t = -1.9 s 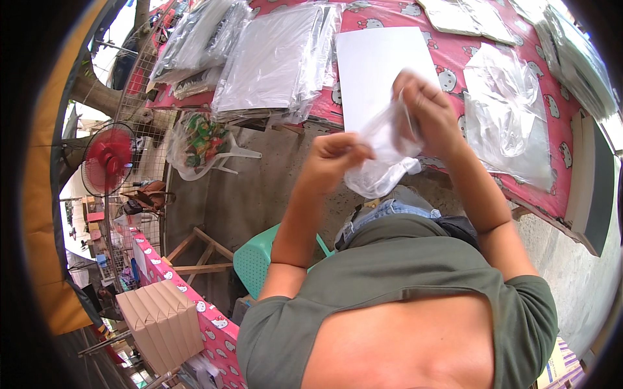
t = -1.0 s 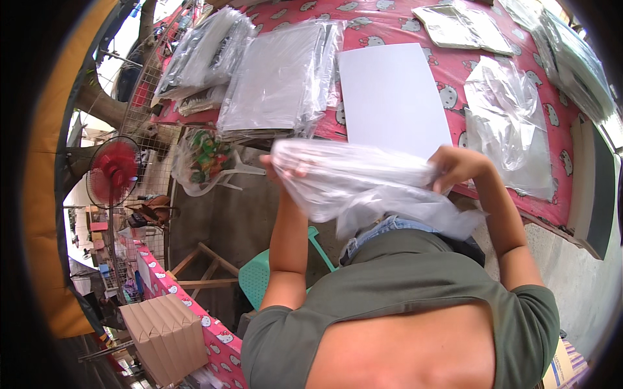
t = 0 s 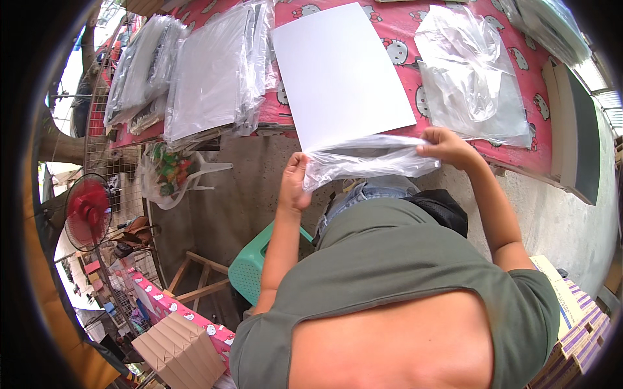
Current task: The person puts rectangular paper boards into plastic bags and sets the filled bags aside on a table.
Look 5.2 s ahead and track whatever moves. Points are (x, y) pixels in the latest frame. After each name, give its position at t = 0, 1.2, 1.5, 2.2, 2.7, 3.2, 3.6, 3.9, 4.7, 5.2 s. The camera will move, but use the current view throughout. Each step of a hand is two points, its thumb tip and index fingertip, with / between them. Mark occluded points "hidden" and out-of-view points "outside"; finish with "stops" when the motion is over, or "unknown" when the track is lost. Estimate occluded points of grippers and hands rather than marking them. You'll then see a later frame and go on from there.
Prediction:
clear plastic bag: (368, 160) (325, 93) outside (314, 4) (353, 113) (279, 57) (212, 58) (214, 63) (208, 76) (208, 76)
black and white paper board: (341, 78) (323, 72) outside (321, 21) (356, 124) (280, 61) (212, 60) (214, 65) (208, 76) (208, 76)
clear plastic bag: (464, 60) (464, 60) (464, 60) (464, 60) (464, 60) (464, 60) (464, 60) (464, 60) (371, 146) (331, 125)
left hand: (300, 157)/(307, 157) (179, 124)/(183, 113) (154, 17)/(158, 5) (278, 75)/(274, 75) (297, 192)/(293, 193) (215, 138)/(209, 134) (194, 108)/(176, 109) (219, 106)/(204, 103) (332, 126)/(322, 123) (300, 117)/(284, 118)
right hand: (421, 150)/(421, 146) (452, 25)/(420, 13) unknown

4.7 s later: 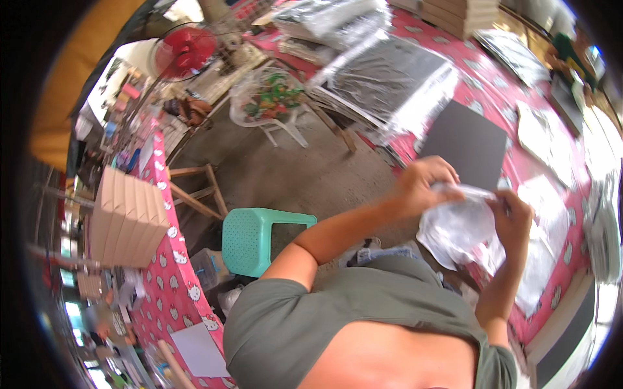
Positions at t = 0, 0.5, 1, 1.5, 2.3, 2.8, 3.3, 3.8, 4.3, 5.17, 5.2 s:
clear plastic bag: (459, 226) (452, 193) (463, 233) (457, 230) (430, 227) (434, 221) (427, 246) (481, 50) (472, 111) (444, 117) (439, 105)
black and white paper board: (465, 148) (465, 148) (465, 148) (465, 148) (465, 148) (476, 163) (477, 184) (484, 82) (472, 121) (445, 118) (440, 106)
left hand: (461, 194)/(455, 188) (450, 172)/(440, 164) (399, 199)/(390, 207) (400, 194)/(399, 201) (394, 193)/(394, 193) (396, 188)/(398, 191) (377, 207)/(379, 204) (422, 24)/(423, 25) (420, 124)/(415, 120) (372, 125)/(366, 117) (365, 114)/(360, 106)
right hand: (489, 198)/(496, 195) (491, 173)/(493, 170) (498, 238)/(487, 233) (527, 203)/(507, 202) (482, 242)/(484, 237) (481, 238)/(481, 234) (483, 272)/(485, 267) (545, 77)/(541, 81) (505, 150)/(516, 143) (459, 209)/(466, 197) (454, 197)/(462, 184)

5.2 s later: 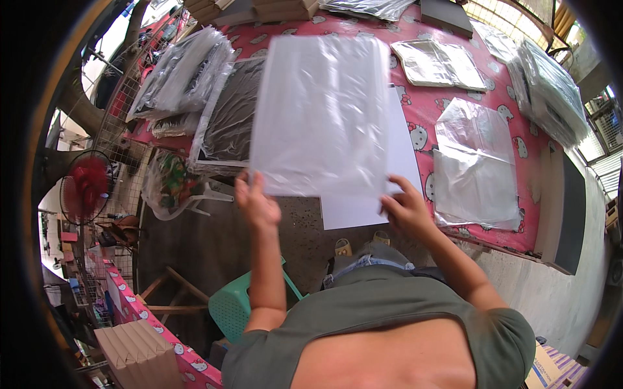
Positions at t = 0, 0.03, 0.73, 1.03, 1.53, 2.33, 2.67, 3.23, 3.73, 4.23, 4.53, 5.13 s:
clear plastic bag: (321, 115) (311, 106) (255, 113) stops
black and white paper board: (321, 117) (311, 108) (255, 113) stops
clear plastic bag: (475, 160) (475, 160) (482, 163) (474, 163) (406, 181) (409, 199) (380, 223) (379, 208) (428, 235) (385, 252) (404, 256) (386, 241)
black and white paper board: (394, 165) (394, 165) (394, 165) (394, 165) (394, 165) (394, 165) (394, 165) (394, 165) (394, 165) (394, 165) (394, 165) (376, 169)
left hand: (257, 172)/(249, 166) (246, 164)/(238, 159) (264, 123)/(245, 100) (427, 180)/(430, 139) (353, 122)/(377, 142) (397, 176)/(407, 172) (330, 146)/(342, 151) (302, 151)/(303, 143) (364, 239)/(365, 240) (249, 202)/(294, 163) (326, 247)/(330, 243) (328, 237)/(329, 234)
right hand: (383, 200)/(385, 180) (372, 192)/(374, 171) (480, 190)/(482, 190) (416, 177)/(423, 166) (454, 156)/(451, 148) (432, 228)/(421, 143) (419, 182)/(405, 173) (422, 189)/(426, 189) (490, 174)/(484, 176) (464, 249)/(448, 244) (453, 204)/(438, 206) (429, 222)/(431, 220)

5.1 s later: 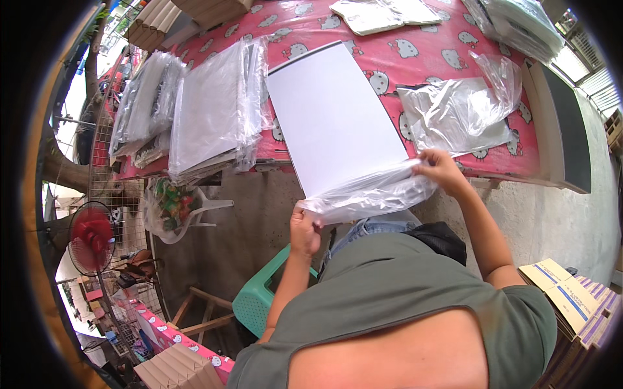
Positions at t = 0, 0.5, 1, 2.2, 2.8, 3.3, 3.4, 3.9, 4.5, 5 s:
clear plastic bag: (368, 193) (367, 200) (245, 11) (328, 124) (209, 119) stops
black and white paper board: (333, 122) (340, 137) (304, 45) (328, 126) (208, 121) stops
clear plastic bag: (472, 105) (472, 105) (472, 105) (472, 105) (466, 105) (379, 163) (362, 178) (358, 162) (340, 194) (337, 217)
left hand: (313, 206)/(313, 203) (300, 215)/(301, 216) (172, 67)/(175, 64) (288, 199)/(291, 191) (174, 166)/(174, 183) (356, 178)/(359, 147) (336, 149)/(335, 153) (308, 133)/(312, 138) (298, 164)/(305, 170) (233, 184)/(264, 155)
right hand: (414, 164)/(417, 162) (418, 174)/(416, 160) outside (400, 170)/(399, 160) (436, 106)/(465, 95) (358, 163)/(365, 155) (377, 145)/(385, 141) (368, 126)/(372, 121) (396, 176)/(388, 177) (380, 178)/(370, 175)

